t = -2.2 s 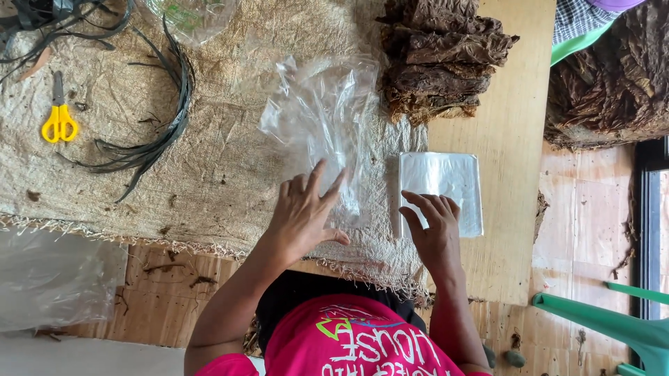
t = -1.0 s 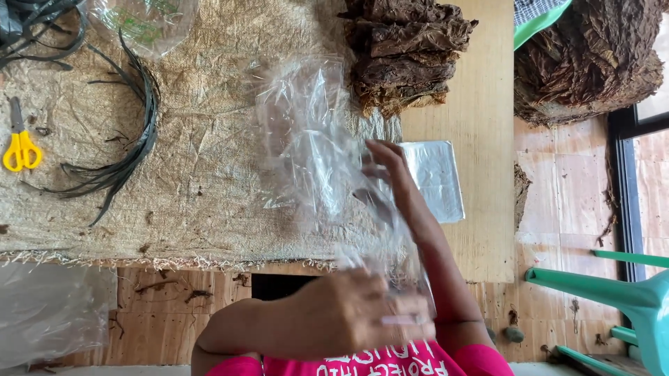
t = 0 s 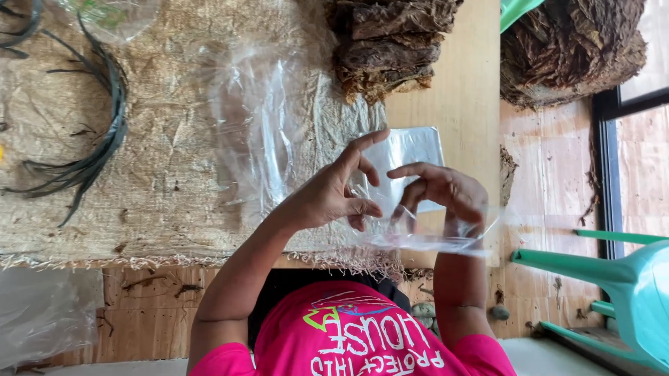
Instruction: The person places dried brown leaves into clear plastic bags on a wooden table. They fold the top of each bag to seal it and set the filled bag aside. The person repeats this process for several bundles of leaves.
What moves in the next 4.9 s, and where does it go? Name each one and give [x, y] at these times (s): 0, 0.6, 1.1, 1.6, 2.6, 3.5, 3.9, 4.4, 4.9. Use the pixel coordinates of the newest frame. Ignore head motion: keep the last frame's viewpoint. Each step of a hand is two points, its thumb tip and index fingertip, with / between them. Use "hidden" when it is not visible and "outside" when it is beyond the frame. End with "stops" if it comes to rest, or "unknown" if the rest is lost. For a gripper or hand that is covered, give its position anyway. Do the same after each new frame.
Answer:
clear plastic bag: [429, 232] [409, 242] [409, 240] [405, 238] [382, 93] [374, 181] [275, 81] [215, 69] [213, 67]
rolled bundle of dried brown leaves: [397, 19] [397, 19] [397, 19] [397, 19] [397, 19] [397, 19] [397, 19] [397, 19] [410, 0]
left hand: [381, 213]/[380, 131] [362, 175]/[361, 170] [369, 176]/[369, 178] [375, 184]/[365, 198] [397, 211]/[425, 192] [331, 142]/[330, 113] [214, 63]/[220, 74] [185, 45]/[108, 16] [320, 96]/[307, 62]
right hand: [473, 207]/[387, 173] [386, 166]/[382, 163] [399, 158]/[397, 166] [415, 164]/[410, 172] [386, 165]/[353, 143] [311, 183]/[323, 113] [356, 161]/[354, 77] [420, 32]/outside [438, 19]/outside

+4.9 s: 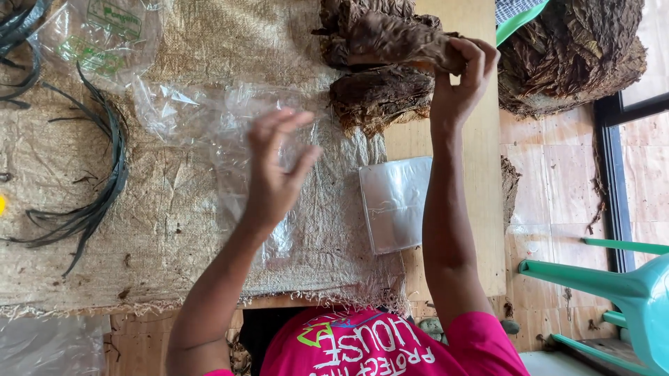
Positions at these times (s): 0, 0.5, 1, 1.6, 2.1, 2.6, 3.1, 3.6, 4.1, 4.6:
clear plastic bag: [209, 113] [209, 113] [209, 113] [209, 113] [209, 113] [215, 126] [241, 145] [301, 133] [340, 147] [358, 172]
rolled bundle of dried brown leaves: [406, 44] [330, 164] [337, 209] [364, 239] [392, 224] [369, 225] [337, 220] [347, 210] [362, 194] [348, 196]
left hand: [318, 147]/[304, 118] [334, 170]/[318, 154] [351, 231]/[339, 201] [367, 236]/[356, 196] [289, 165]/[286, 145] [279, 162]/[281, 158] [306, 194]/[312, 186] [344, 230]/[361, 223] [345, 242]/[364, 241] [396, 268]/[394, 267]
right hand: [434, 58]/[453, 40] [350, 202]/[366, 183] [339, 240]/[357, 190] [374, 251]/[366, 238] [390, 227]/[394, 208] [368, 228]/[370, 210] [326, 220]/[324, 201] [362, 219]/[358, 203] [379, 202]/[386, 207] [350, 208]/[357, 173]

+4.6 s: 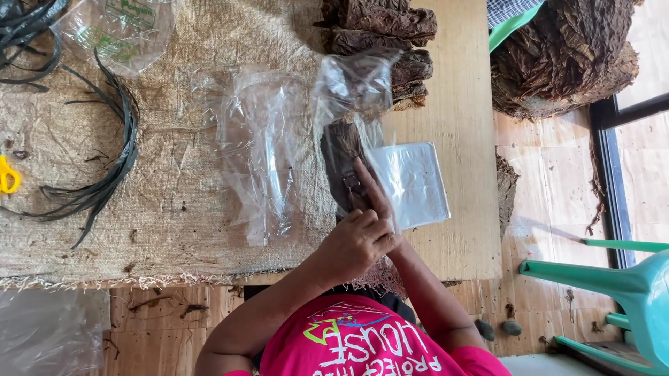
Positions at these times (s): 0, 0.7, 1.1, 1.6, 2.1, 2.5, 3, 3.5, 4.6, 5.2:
clear plastic bag: [358, 141] [389, 172] [376, 180] [356, 190] [362, 182] [317, 149] [339, 155] [349, 165] [315, 142] [426, 199]
rolled bundle of dried brown leaves: [348, 172] [382, 176] [367, 186] [345, 191] [344, 179] [300, 142] [320, 147] [333, 156] [304, 145] [400, 197]
left hand: [394, 241]/[393, 241] [388, 230]/[367, 195] [339, 187]/[310, 146] [350, 180]/[328, 155] [349, 164]/[346, 163] [291, 130]/[289, 127] [304, 128]/[312, 123] [321, 140]/[326, 137] [298, 133]/[286, 129] [347, 166]/[323, 153]
right hand: [351, 186]/[357, 151] [384, 190]/[398, 153] [365, 196]/[371, 163] [350, 205]/[361, 173] [352, 195]/[363, 158] [375, 214]/[393, 151] [377, 192]/[412, 133] [401, 223]/[393, 212] [380, 195]/[377, 159] [459, 266]/[455, 262]

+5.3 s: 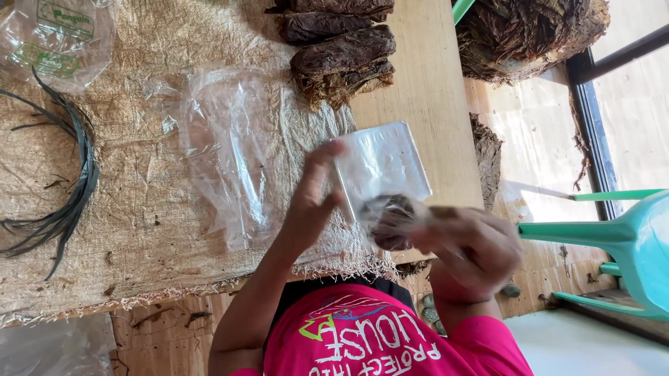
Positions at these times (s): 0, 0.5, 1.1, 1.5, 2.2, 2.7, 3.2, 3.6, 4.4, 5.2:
clear plastic bag: [395, 219] [370, 221] [357, 225] [352, 227] [358, 270] [370, 236] [391, 218] [365, 115] [386, 265] [317, 232]
rolled bundle of dried brown leaves: [392, 220] [371, 225] [358, 233] [354, 237] [357, 275] [369, 241] [394, 222] [363, 116] [389, 271] [315, 234]
left hand: [340, 195]/[344, 146] [382, 201]/[373, 225] [361, 177]/[365, 202] [351, 179]/[349, 198] [394, 226]/[373, 257] [370, 203]/[365, 192] [355, 173]/[347, 159] [324, 130]/[323, 132] [337, 192]/[343, 199] [340, 190]/[338, 190]
right hand: [420, 249]/[411, 242] [335, 169]/[338, 161] [320, 149]/[328, 141] [344, 187]/[336, 181] [368, 204]/[366, 196] [408, 185]/[396, 176] [381, 161]/[377, 159] [339, 144]/[339, 143] [354, 208]/[353, 204] [343, 177]/[339, 180]

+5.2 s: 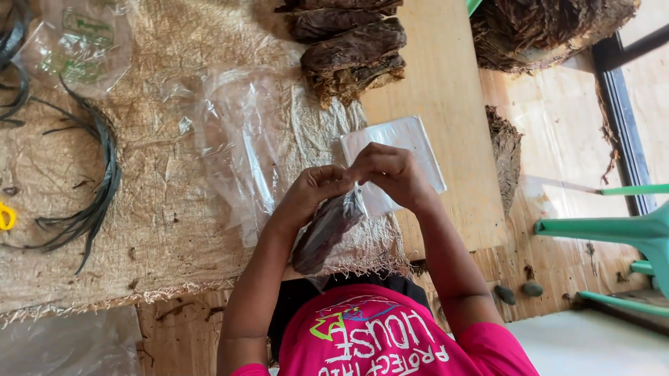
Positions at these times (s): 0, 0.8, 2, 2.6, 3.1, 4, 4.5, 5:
clear plastic bag: [329, 230] [319, 230] [316, 229] [318, 226] [318, 207] [309, 153] [324, 159] [346, 174]
rolled bundle of dried brown leaves: [327, 232] [319, 232] [316, 232] [318, 229] [318, 209] [307, 154] [324, 159] [346, 174]
left hand: [352, 188]/[350, 187] [337, 183]/[339, 179] [326, 165]/[327, 158] [330, 165]/[324, 162] [295, 159]/[289, 143] [289, 156]/[264, 133] [261, 144]/[266, 130] [315, 184]/[309, 165]
right hand: [355, 175]/[350, 178] [342, 188]/[348, 185] [331, 159]/[332, 160] [333, 152]/[333, 153] [321, 237]/[313, 170] [347, 184]/[356, 137] [372, 175]/[375, 153] [402, 182]/[402, 151]

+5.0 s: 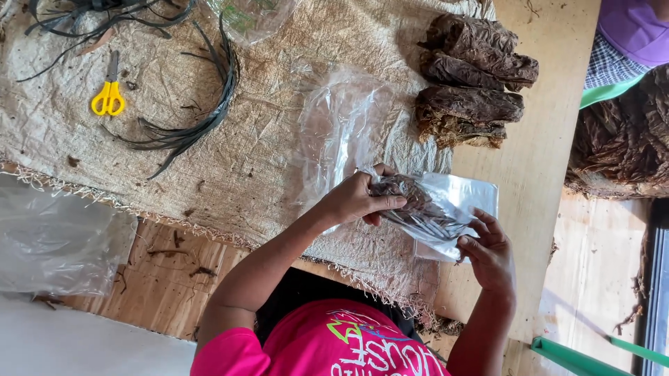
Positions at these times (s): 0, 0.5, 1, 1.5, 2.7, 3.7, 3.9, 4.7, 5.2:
bundle of dried brown leaves with tan edges: [467, 116] [467, 116] [467, 116] [471, 115] [481, 188] [440, 208] [454, 202] [452, 190] [464, 212]
flat stack of plastic bags: [456, 217] [454, 219] [456, 217] [462, 218] [516, 217] stops
left hand: [400, 206]/[395, 186] outside [364, 105]/[364, 98] [432, 94]/[422, 88] [439, 197]/[432, 186] [405, 209]/[412, 201] [404, 204]/[419, 196] [448, 173]/[431, 149] [441, 189]/[438, 182]
right hand: [460, 239]/[472, 212] [474, 227]/[472, 214] [466, 225]/[469, 213] [462, 226]/[463, 215] [552, 203]/[500, 173] [445, 240]/[486, 188] [455, 244]/[472, 223] [476, 204]/[484, 199] [553, 243]/[518, 192]

